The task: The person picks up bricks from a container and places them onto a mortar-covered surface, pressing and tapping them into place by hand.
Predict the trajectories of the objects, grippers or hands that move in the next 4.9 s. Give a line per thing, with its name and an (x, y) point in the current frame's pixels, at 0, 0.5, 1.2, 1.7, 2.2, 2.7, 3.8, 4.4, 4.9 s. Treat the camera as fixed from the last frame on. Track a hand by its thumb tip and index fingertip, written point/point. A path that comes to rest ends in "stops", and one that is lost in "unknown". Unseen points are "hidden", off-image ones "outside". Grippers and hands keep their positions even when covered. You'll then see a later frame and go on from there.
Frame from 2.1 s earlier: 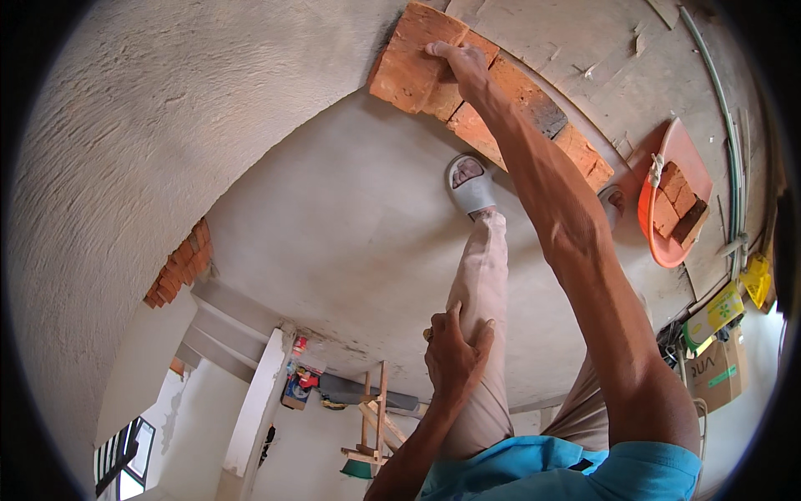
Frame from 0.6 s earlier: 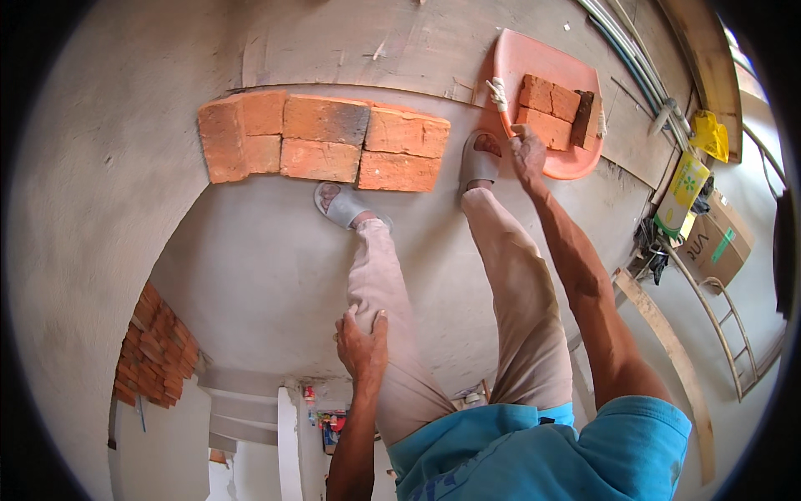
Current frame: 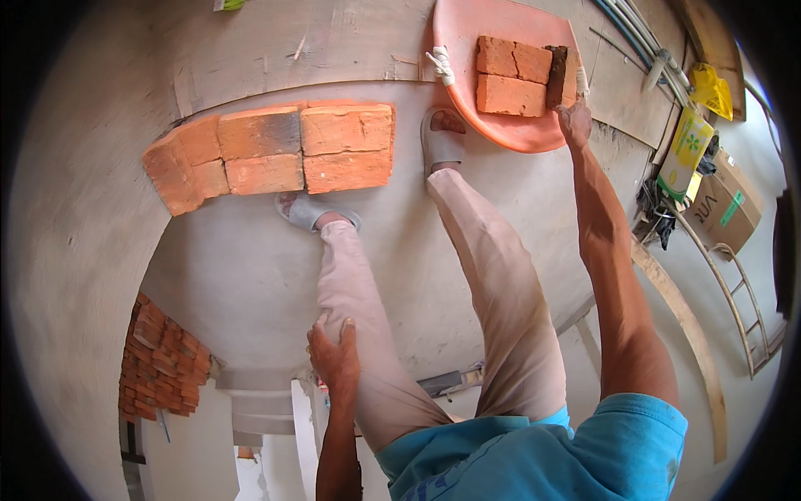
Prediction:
blackened brick: (562, 78) (561, 77) (579, 104) (328, 132) (218, 169) (206, 162) (199, 168) stops
left hand: (350, 324)/(326, 318) (354, 324)/(329, 317) (358, 320)/(328, 313) (370, 319)/(337, 315) (344, 330)/(318, 322) (325, 333)/(302, 323) (326, 331)/(303, 321) (342, 326)/(318, 319) (351, 323)/(324, 316)
right hand: (559, 106)/(574, 102) (554, 90)/(569, 93) (583, 119)/(587, 119) (368, 144)/(362, 124) (247, 170)/(247, 160) (228, 168)/(233, 166) (249, 173)/(254, 168) (477, 103)/(475, 94) (536, 80)/(538, 72)

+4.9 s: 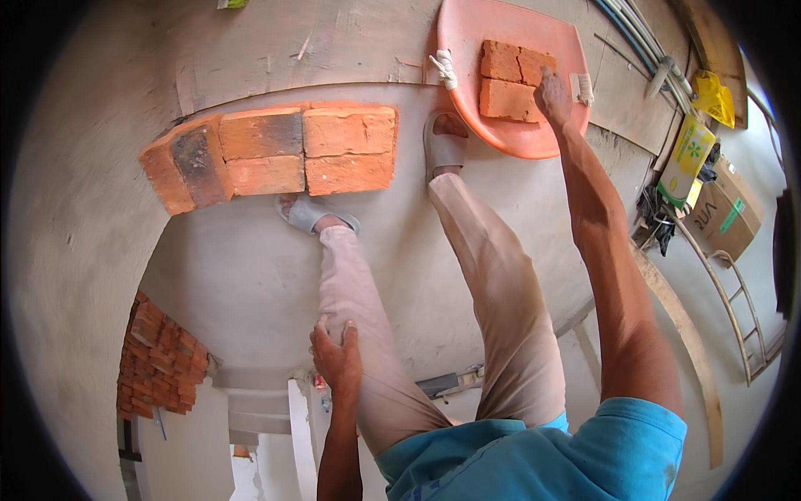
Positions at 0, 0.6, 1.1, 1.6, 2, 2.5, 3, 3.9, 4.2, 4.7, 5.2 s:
whole orange brick: (511, 101) (515, 101) (511, 102) (512, 104) (513, 104) (563, 140) (287, 194) (251, 156) (254, 150) (244, 159) (256, 150)
left hand: (350, 325)/(324, 318) (354, 324)/(327, 314) (353, 324)/(326, 314) (364, 315)/(333, 310) (361, 317)/(329, 312) (360, 318)/(329, 313) (356, 322)/(328, 316) (336, 332)/(314, 322) stops
right hand: (541, 86)/(543, 78) (536, 112)/(538, 110) (539, 106)/(540, 106) (541, 107)/(537, 112) (546, 106)/(541, 100) (606, 149)/(599, 130) (321, 162)/(319, 145) (249, 119)/(245, 98) (257, 109)/(252, 93) (254, 116)/(246, 100) (282, 165)/(296, 158)

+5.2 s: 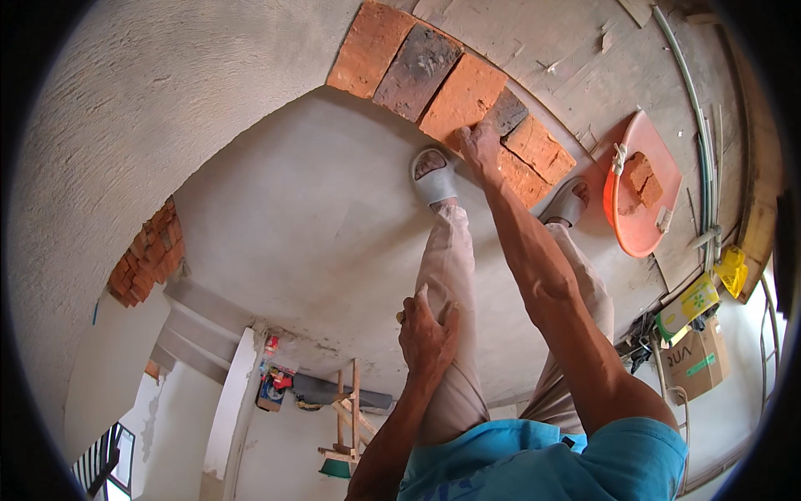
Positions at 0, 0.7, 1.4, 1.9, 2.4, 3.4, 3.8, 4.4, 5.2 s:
broken orange half brick: (637, 170) (637, 170) (637, 170) (637, 170) (635, 167) (626, 158) (631, 159) (627, 156) (624, 154)
broken orange half brick: (650, 190) (650, 190) (650, 190) (650, 190) (650, 193) (636, 180) (648, 187) (638, 186) (638, 186)
left hand: (453, 307)/(424, 289) (448, 305)/(420, 287) (467, 307)/(440, 286) (484, 305)/(455, 284) (489, 301)/(457, 279) stops
right hand: (458, 130)/(468, 133) (536, 145)/(533, 129) (633, 191)/(649, 164) (624, 176)/(641, 154) (625, 176)/(640, 154) (627, 183)/(645, 186) (618, 168)/(640, 146) stops

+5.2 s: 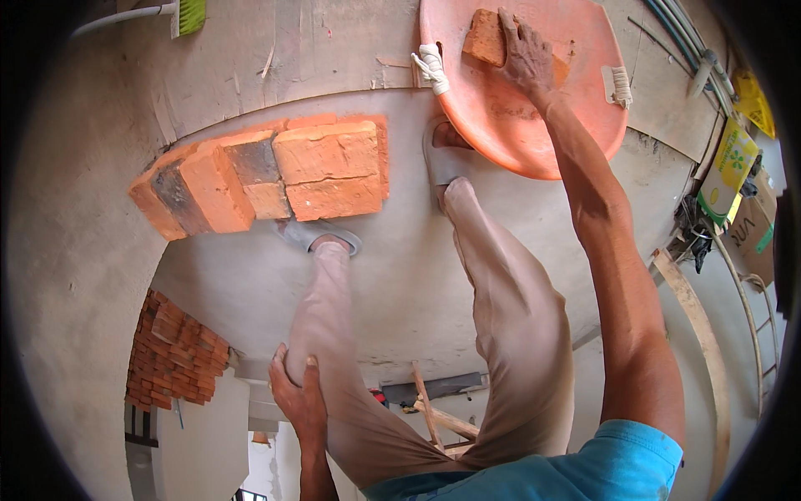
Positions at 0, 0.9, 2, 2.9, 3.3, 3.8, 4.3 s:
broken orange half brick: (487, 38) (501, 16) (272, 161) (265, 165) (254, 149) (248, 162) (248, 162)
left hand: (309, 362)/(283, 348) (312, 358)/(285, 344) (325, 361)/(302, 347) stops
right hand: (497, 59)/(504, 10) (504, 34)/(513, 11) (306, 182)/(311, 174) (276, 188)/(256, 139) (275, 164)/(236, 127) (272, 163)/(238, 130) (543, 73)/(566, 50)

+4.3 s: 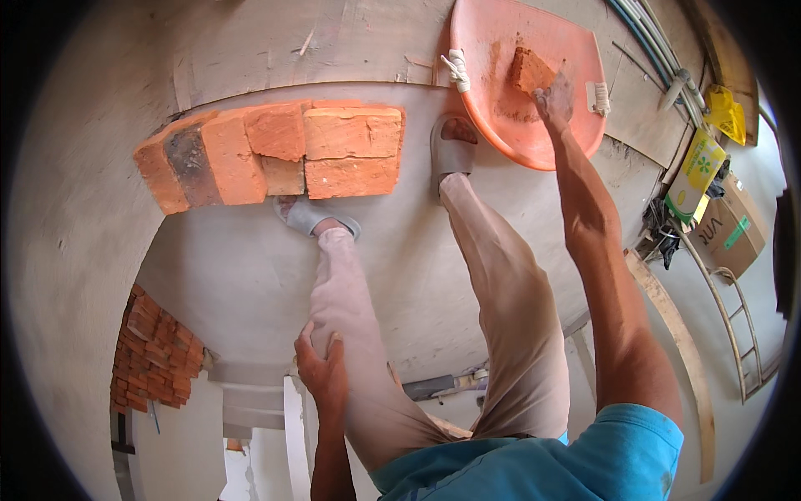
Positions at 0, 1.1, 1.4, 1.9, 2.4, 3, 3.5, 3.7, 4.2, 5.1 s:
broken orange half brick: (532, 73) (508, 100) (503, 95) (449, 131) (295, 202) (299, 190) (294, 183) (284, 179) stops
left hand: (336, 338)/(312, 324) (344, 334)/(316, 320) (343, 334)/(318, 319) (366, 283)/(327, 257) (296, 208)/(310, 187) (301, 187)/(286, 180) (285, 197)/(289, 197) (281, 192)/(287, 193) (255, 193)/(292, 184) (247, 189)/(279, 179)
right hand: (536, 85)/(558, 67) (510, 101)/(519, 95) (507, 93)/(514, 92) (468, 128)/(470, 104) (322, 216)/(334, 192) (349, 212)/(332, 176) (336, 204)/(324, 179) (327, 204)/(314, 176) (315, 117)/(300, 93) (276, 116)/(242, 95)

